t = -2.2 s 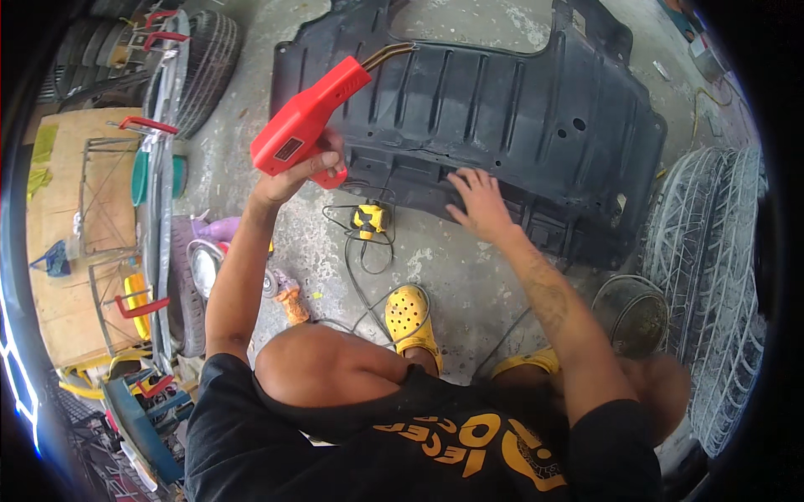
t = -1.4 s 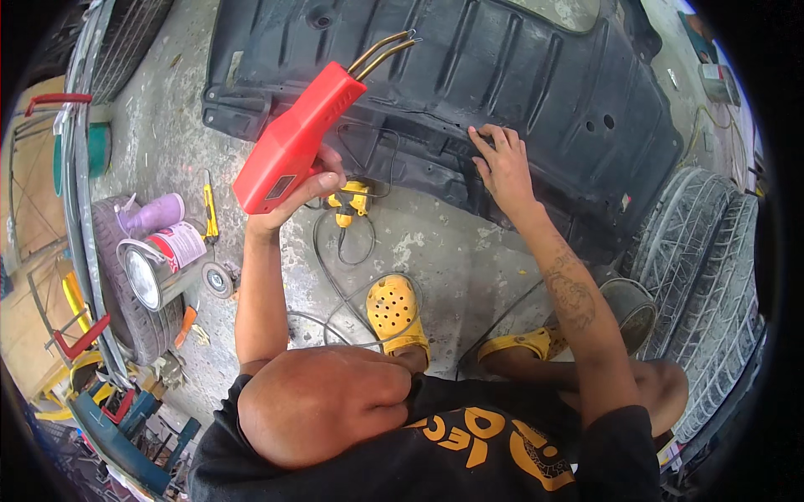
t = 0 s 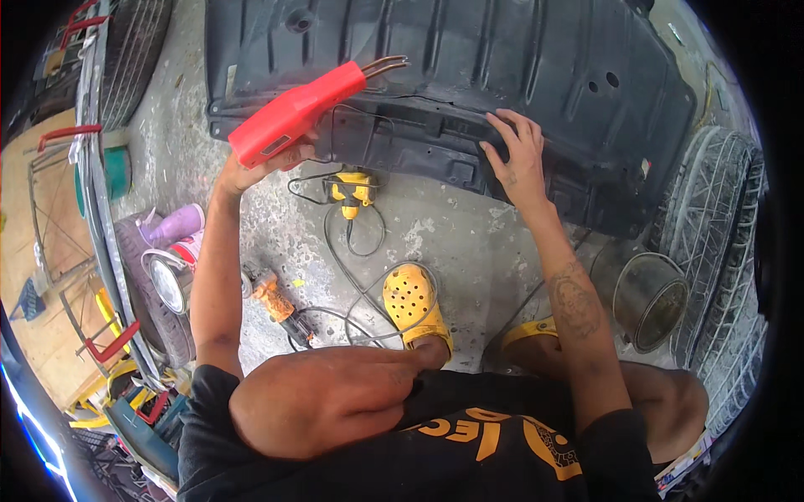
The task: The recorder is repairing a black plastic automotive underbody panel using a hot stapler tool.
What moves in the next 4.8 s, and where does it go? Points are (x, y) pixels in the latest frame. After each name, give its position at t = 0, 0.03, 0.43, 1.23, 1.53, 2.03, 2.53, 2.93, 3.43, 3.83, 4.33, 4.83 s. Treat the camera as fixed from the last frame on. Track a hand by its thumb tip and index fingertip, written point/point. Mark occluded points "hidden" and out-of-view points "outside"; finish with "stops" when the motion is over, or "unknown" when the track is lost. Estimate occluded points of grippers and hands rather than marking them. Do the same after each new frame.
red hot stapler gun: (295, 115) (288, 120) (271, 146) (255, 154) (246, 167) (240, 167) (175, 218) (250, 220) (279, 214) (262, 223) stops
black plastic underbody panel: (452, 75) (452, 75) (452, 75) (452, 75) (452, 75) (452, 75) (463, 55) outside outside outside outside (489, 17)
jagged black plastic scrap: hidden hidden hidden hidden hidden hidden hidden (360, 36) (360, 36) (368, 36) (214, 74) hidden
left hand: (310, 158)/(311, 139) (305, 161)/(305, 142) (299, 174)/(296, 153) (296, 177)/(292, 158) (290, 185)/(285, 168) (287, 185)/(281, 169) (219, 208)/(217, 199) (275, 226)/(252, 217) (294, 230)/(275, 211) (351, 48)/(350, 67) (239, 118)/(245, 109) unknown
right hand: (485, 145)/(488, 116) (481, 144)/(483, 114) (472, 143)/(466, 111) (454, 121)/(434, 95) (455, 120)/(425, 91) (462, 123)/(433, 91) (460, 180)/(425, 147) (511, 47)/(444, 3) outside outside (531, 8)/outside (479, 145)/(433, 116)

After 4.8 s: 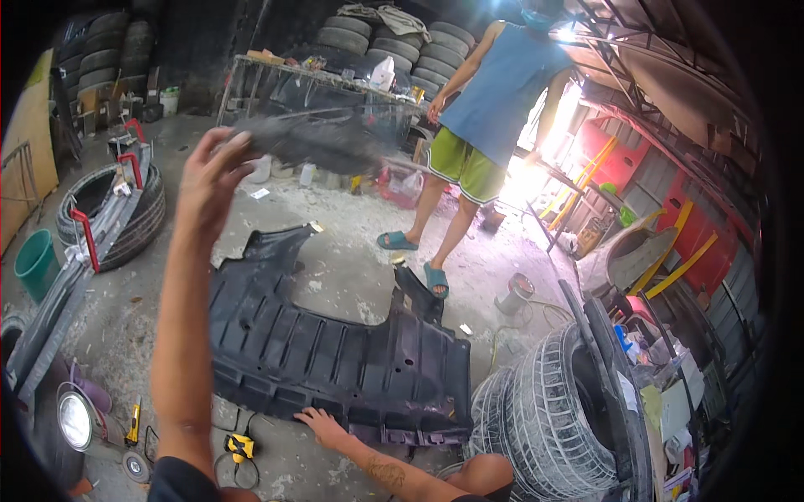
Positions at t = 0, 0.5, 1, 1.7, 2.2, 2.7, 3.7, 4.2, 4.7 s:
jagged black plastic scrap: (308, 141) (324, 163) (316, 293) (318, 394) (315, 396) (316, 395) (316, 396) (321, 369) (261, 312)
left hand: (242, 142)/(241, 133) (270, 173)/(262, 166) (269, 164)/(272, 160) (289, 381)/(285, 379) (286, 385)/(281, 386) (290, 388)/(283, 393) (290, 392)/(278, 395) (287, 362)/(288, 365) (230, 295)/(234, 296)
right hand: (321, 434)/(295, 414) (335, 437)/(312, 415) (400, 403)/(396, 388) (398, 410)/(392, 395) (395, 410)/(389, 396) (395, 413)/(389, 398) (384, 414)/(379, 400) (389, 411)/(384, 396) (397, 411)/(391, 397)

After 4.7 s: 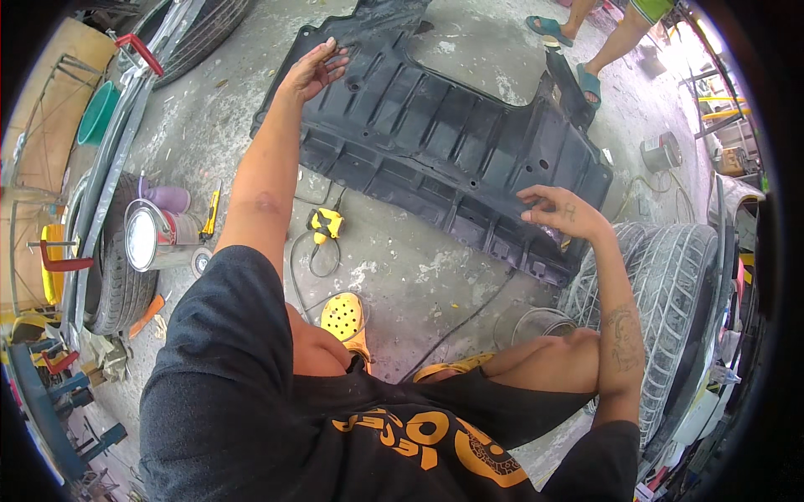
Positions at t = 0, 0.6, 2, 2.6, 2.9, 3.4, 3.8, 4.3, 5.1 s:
jagged black plastic scrap: (371, 50) (368, 46) (420, 146) (426, 163) (423, 163) (422, 164) (420, 158) (437, 172) (438, 170)
left hand: (332, 42)/(337, 45) (324, 38)/(328, 45) (389, 120)/(386, 126) (393, 148)/(388, 155) (391, 146)/(384, 154) (391, 154)/(374, 157) (395, 134)/(385, 127) (415, 172)/(427, 156) (413, 170)/(427, 157)

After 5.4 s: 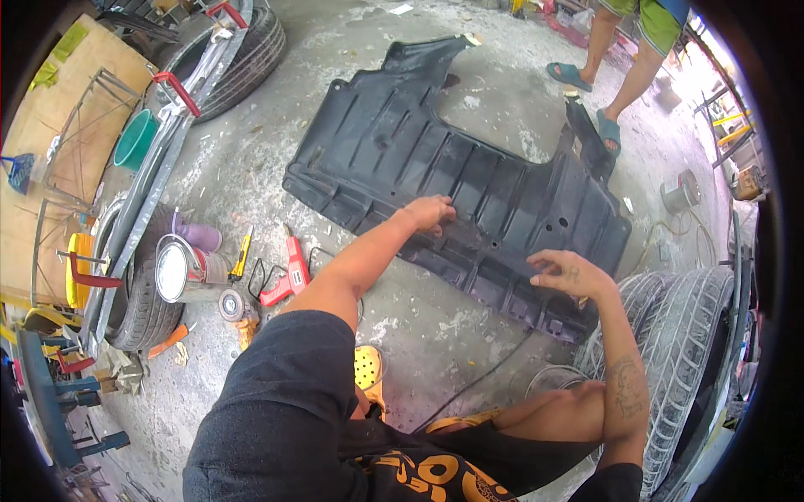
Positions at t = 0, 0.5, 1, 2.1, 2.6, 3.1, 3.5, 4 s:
jagged black plastic scrap: (460, 233) (464, 233) (464, 232) (464, 231) (464, 233) (462, 231) (451, 232) (296, 168)
left hand: (437, 234)/(451, 218) (438, 236)/(453, 220) (437, 234)/(452, 219) (436, 230)/(450, 215) (440, 231)/(453, 215) (427, 245)/(446, 218) (424, 229)/(435, 214) (281, 178)/(279, 173)
right hand: (534, 282)/(533, 261) (534, 286)/(535, 266) (535, 286)/(535, 265) (535, 282)/(533, 262) (535, 284)/(534, 263) (587, 253)/(588, 239) (590, 291)/(588, 279) (567, 306)/(573, 287)

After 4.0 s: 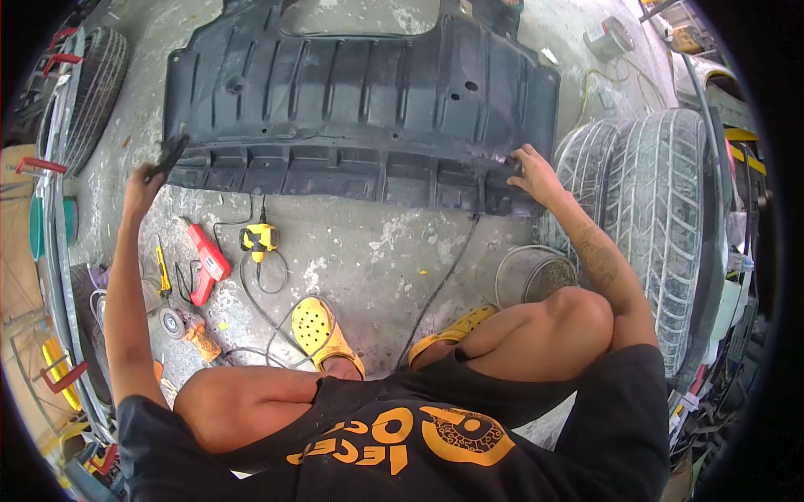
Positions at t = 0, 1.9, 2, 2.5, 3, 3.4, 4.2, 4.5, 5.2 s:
black plastic underbody panel: (364, 107) (353, 53) (381, 31) outside outside outside (416, 50) (375, 82) (346, 93)
jagged black plastic scrap: (170, 157) (172, 205) stops
left hand: (159, 176)/(157, 171) (298, 108)/(288, 101) (296, 70)/(279, 65) outside unknown
right hand: (512, 180)/(513, 158) (600, 123)/(609, 105) (620, 162)/(620, 155) (598, 18)/(580, 9) unknown

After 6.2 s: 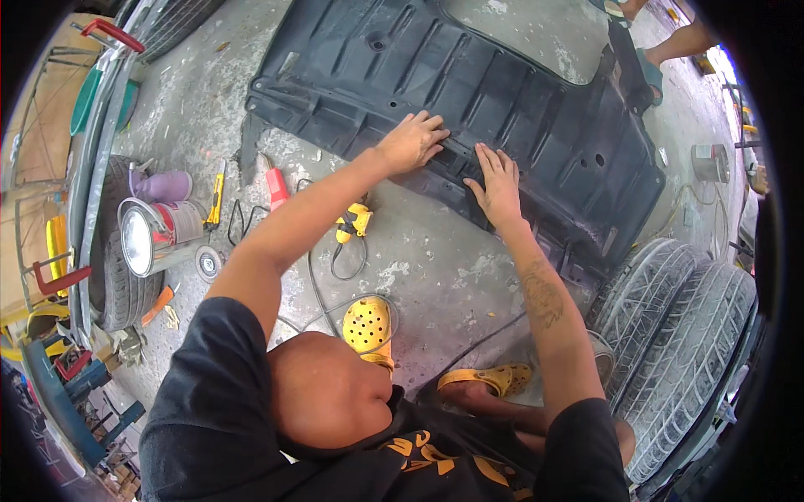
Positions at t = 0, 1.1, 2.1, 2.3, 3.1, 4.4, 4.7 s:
red hot stapler gun: (276, 191) (276, 191) (276, 191) (276, 191) (280, 206) (423, 168) (421, 136)
left hand: (439, 149)/(447, 134) (439, 153)/(443, 139) (440, 158)/(448, 140) (431, 155)/(437, 137) (288, 216)/(263, 211) (362, 238)/(414, 154) (404, 175)/(405, 150)
right hand: (469, 180)/(478, 146) (468, 174)/(472, 148) (470, 177)/(486, 152) (460, 175)/(474, 150) (467, 164)/(480, 139) (474, 141)/(434, 135) (488, 132)/(449, 127)

